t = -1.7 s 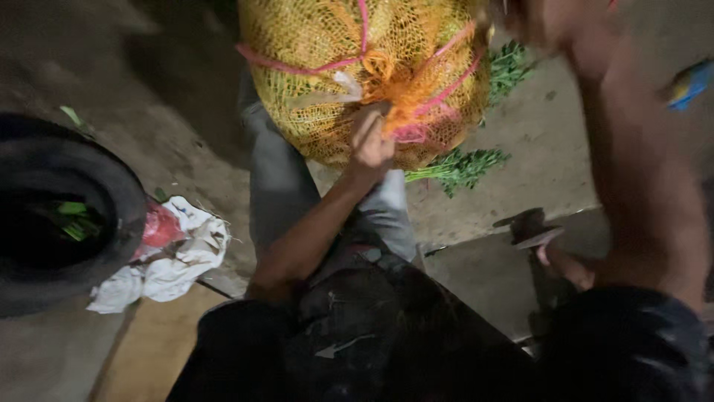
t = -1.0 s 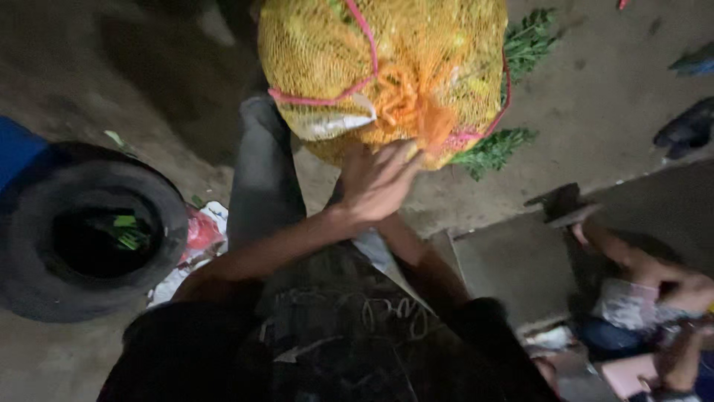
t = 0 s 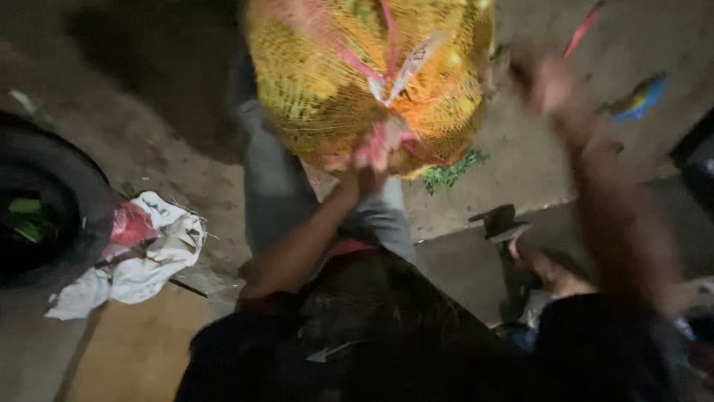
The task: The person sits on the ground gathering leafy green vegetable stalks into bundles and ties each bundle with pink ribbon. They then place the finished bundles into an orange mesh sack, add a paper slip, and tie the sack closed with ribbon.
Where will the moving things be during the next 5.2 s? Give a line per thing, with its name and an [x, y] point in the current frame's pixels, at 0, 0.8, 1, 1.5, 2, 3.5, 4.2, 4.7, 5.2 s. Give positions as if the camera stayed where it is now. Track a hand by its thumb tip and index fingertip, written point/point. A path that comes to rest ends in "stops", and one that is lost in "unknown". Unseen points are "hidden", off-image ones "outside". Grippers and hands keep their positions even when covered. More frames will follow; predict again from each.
orange mesh sack of vegetables: [368, 76] [385, 65] [386, 76] [391, 77] [373, 86] [390, 76] [396, 67] stops
pink ribbon: [382, 80] [370, 92] [368, 92] [342, 69] [390, 97] [440, 112] [408, 106] [414, 104] [410, 100]
left hand: [410, 142]/[405, 129] [420, 153]/[437, 121] [425, 141]/[433, 97] [413, 132]/[425, 128] [405, 139]/[409, 127] [374, 119]/[382, 107] [353, 124]/[373, 121] [392, 88]/[386, 88] [386, 112]/[402, 90]
right hand: [495, 58]/[503, 52] [362, 118]/[378, 119] [352, 119]/[367, 116] [332, 79]/[347, 67] [478, 131]/[473, 135] [401, 51]/[400, 54] [385, 125]/[384, 115] [377, 105]/[389, 99] [381, 106]/[381, 99]

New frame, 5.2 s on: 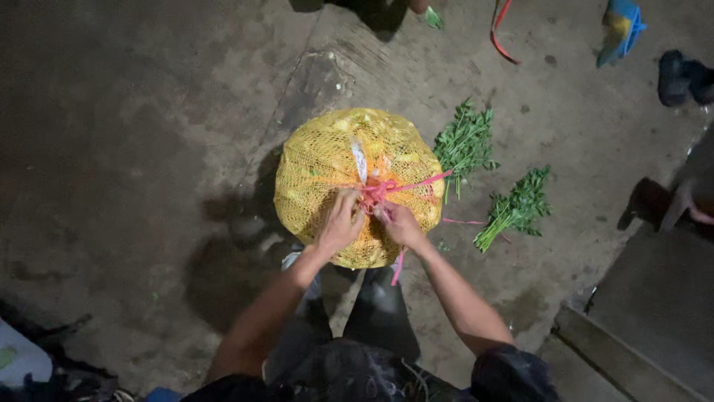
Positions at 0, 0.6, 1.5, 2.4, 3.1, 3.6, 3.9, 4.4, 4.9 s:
orange mesh sack of vegetables: [359, 184] [359, 184] [359, 184] [359, 184] [359, 184] [359, 184] [359, 184] [352, 182] [301, 196]
pink ribbon: [377, 192] [377, 196] [377, 171] [370, 157] [368, 175] [367, 194] [394, 188] [412, 175] [347, 200]
left hand: [365, 210]/[361, 192] [369, 218]/[371, 214] [384, 184]/[377, 190] [380, 182]/[375, 165] [376, 194]/[377, 193] [355, 193]/[356, 198] [394, 185]/[394, 178] [378, 201]/[377, 187] [319, 212]/[321, 197]
right hand: [368, 209]/[367, 206] [374, 213]/[374, 214] [379, 189]/[372, 189] [379, 182]/[371, 176] [380, 201]/[378, 203] [402, 212]/[407, 204] [422, 220]/[430, 210] [392, 170]/[361, 180] [314, 167]/[286, 180]

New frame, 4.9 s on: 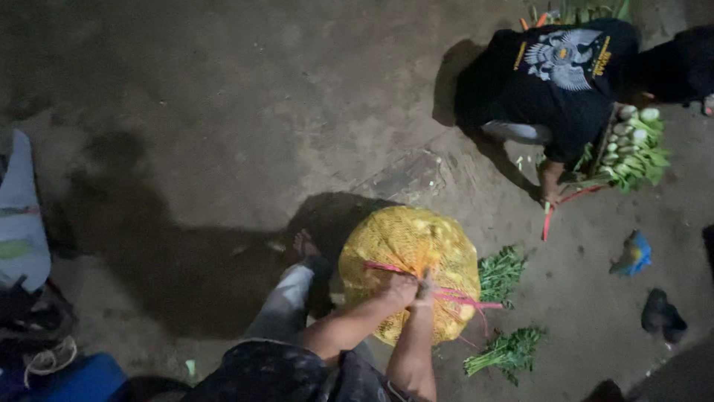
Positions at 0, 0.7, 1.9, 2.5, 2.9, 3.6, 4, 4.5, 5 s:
orange mesh sack of vegetables: [409, 271] [402, 224] [346, 1] outside outside outside outside outside outside
pink ribbon: [444, 295] [401, 255] outside outside outside outside outside outside hidden
left hand: [416, 291]/[417, 278] [372, 218]/[370, 216] outside outside outside outside outside outside outside
right hand: [430, 255]/[402, 252] [377, 227]/[357, 218] outside outside outside outside outside outside outside

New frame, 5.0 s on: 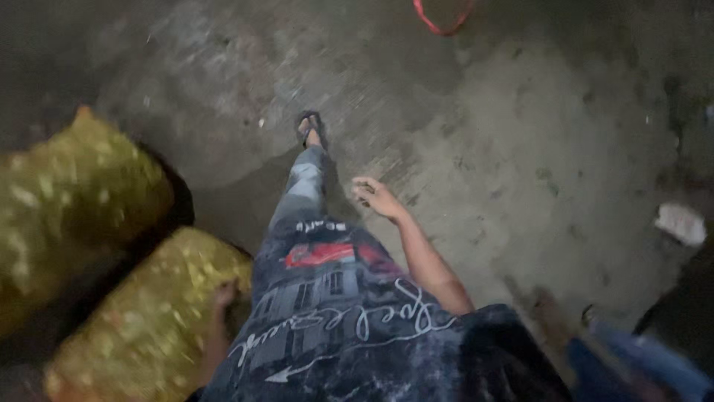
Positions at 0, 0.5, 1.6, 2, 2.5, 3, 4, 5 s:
left hand: [246, 269]/[244, 280] outside outside outside outside outside outside outside
right hand: [359, 189]/[357, 180] [423, 168]/[429, 175] outside outside outside outside outside outside

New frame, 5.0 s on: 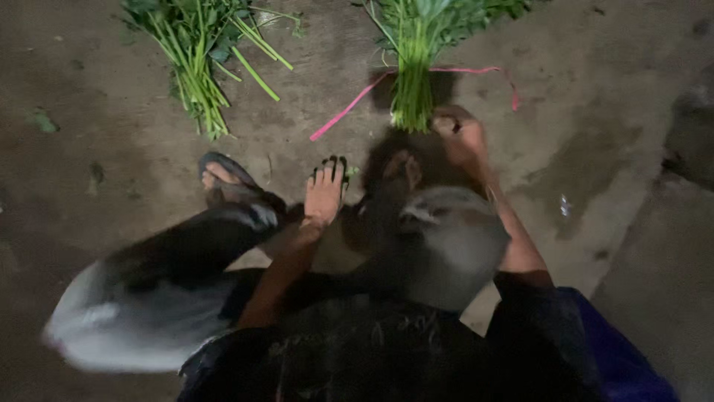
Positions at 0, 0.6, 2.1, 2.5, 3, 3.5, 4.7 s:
loose bunch of leafy green stalks: [192, 39] [192, 39] [175, 67] [181, 17] [229, 36] [219, 41] [239, 62]
left hand: [345, 183]/[340, 156] [333, 181]/[334, 170] [194, 79]/[152, 72] [218, 49]/[175, 27] [262, 73]/[259, 60] [262, 75]/[253, 65] [329, 75]/[310, 62]
right hand: [433, 110]/[430, 101] [389, 135]/[388, 126] [289, 36]/[287, 17] [221, 45]/outside [277, 73]/[278, 57] [231, 49]/[244, 60] [278, 48]/[272, 37]

